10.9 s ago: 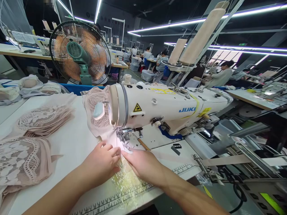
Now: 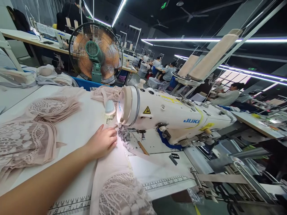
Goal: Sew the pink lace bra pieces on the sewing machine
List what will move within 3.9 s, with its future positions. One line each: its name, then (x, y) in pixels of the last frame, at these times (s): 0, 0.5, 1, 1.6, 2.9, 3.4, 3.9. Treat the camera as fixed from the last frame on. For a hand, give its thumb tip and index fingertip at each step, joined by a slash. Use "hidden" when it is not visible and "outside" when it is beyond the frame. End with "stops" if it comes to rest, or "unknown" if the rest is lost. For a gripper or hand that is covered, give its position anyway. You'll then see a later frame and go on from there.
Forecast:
pink lace bra piece: (119, 188) (117, 185) (113, 177) (109, 174) (100, 167) stops
left hand: (114, 142)/(115, 143) (122, 156)/(117, 159) (124, 160)/(117, 163) (124, 159)/(121, 146) unknown

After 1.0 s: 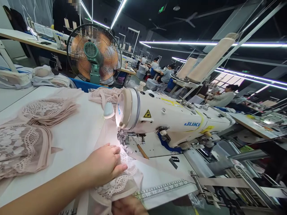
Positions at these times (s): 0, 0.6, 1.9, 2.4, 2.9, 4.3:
pink lace bra piece: (112, 184) (108, 181) (98, 173) (98, 172) (99, 171) (100, 143)
pink elastic band: (217, 182) (217, 182) (220, 182) (220, 182) (218, 181) (231, 183)
left hand: (123, 165)/(116, 168) (123, 164)/(120, 150) unknown
right hand: (111, 202)/(92, 193) outside/(84, 184) (136, 174)/(125, 172) (128, 170)/(120, 162) (119, 160)/(118, 147) (118, 167)/(116, 161)

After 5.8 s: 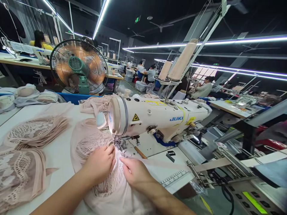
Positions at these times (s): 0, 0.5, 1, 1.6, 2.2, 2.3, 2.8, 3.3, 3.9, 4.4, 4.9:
pink lace bra piece: (101, 161) (100, 160) (100, 151) (101, 142) (102, 139) (102, 138) (99, 139) (96, 133) (93, 129) stops
left hand: (113, 158)/(113, 156) (112, 152)/(114, 149) (107, 179)/(110, 156) (100, 158)/(101, 138) (99, 147)/(98, 135) (102, 149)/(106, 143) (118, 185)/(121, 165) (113, 166)/(117, 158) (111, 160)/(117, 161) unknown
right hand: (124, 166)/(118, 166) (122, 162)/(117, 159) (128, 171)/(122, 168) (128, 170)/(117, 153) (128, 173)/(119, 161) (127, 175)/(123, 170) (139, 193)/(133, 190) (134, 186)/(123, 176) (126, 172)/(118, 162) (125, 169)/(118, 158) (125, 168)/(118, 151)

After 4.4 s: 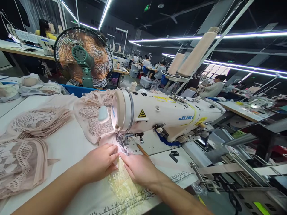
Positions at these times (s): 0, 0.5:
right hand: (126, 164)/(119, 153) (126, 164)/(119, 147)

